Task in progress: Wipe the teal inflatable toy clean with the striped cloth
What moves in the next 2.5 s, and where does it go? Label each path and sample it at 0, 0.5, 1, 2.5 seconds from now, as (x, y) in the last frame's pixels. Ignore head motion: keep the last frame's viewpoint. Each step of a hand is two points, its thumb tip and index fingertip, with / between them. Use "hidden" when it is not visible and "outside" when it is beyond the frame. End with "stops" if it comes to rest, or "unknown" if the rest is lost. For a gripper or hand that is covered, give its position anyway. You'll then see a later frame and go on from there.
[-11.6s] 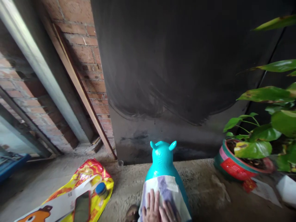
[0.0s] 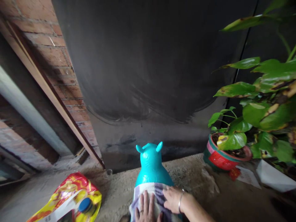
right hand: (167, 203)/(164, 197) (169, 202)/(167, 195) (171, 201)/(168, 195) (170, 196)/(166, 189)

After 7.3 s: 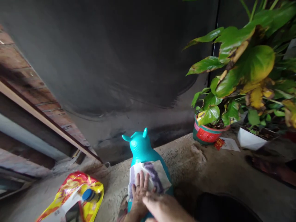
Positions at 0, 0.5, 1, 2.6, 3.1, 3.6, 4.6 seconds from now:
purple and white striped cloth: hidden (149, 181) (147, 181) (149, 186) (148, 190) (148, 202) (147, 185)

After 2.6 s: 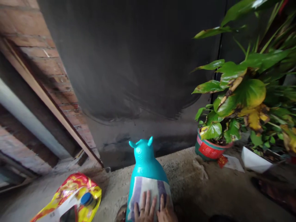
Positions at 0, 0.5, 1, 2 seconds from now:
purple and white striped cloth: (149, 197) (148, 201) (149, 212) (148, 195)
left hand: (151, 212)/(155, 198) (151, 221)/(150, 195) (150, 202)/(156, 195) (135, 215)/(140, 203)
right hand: (162, 212)/(162, 196) (167, 192)/(163, 182) (161, 198)/(157, 200) (164, 207)/(160, 211)

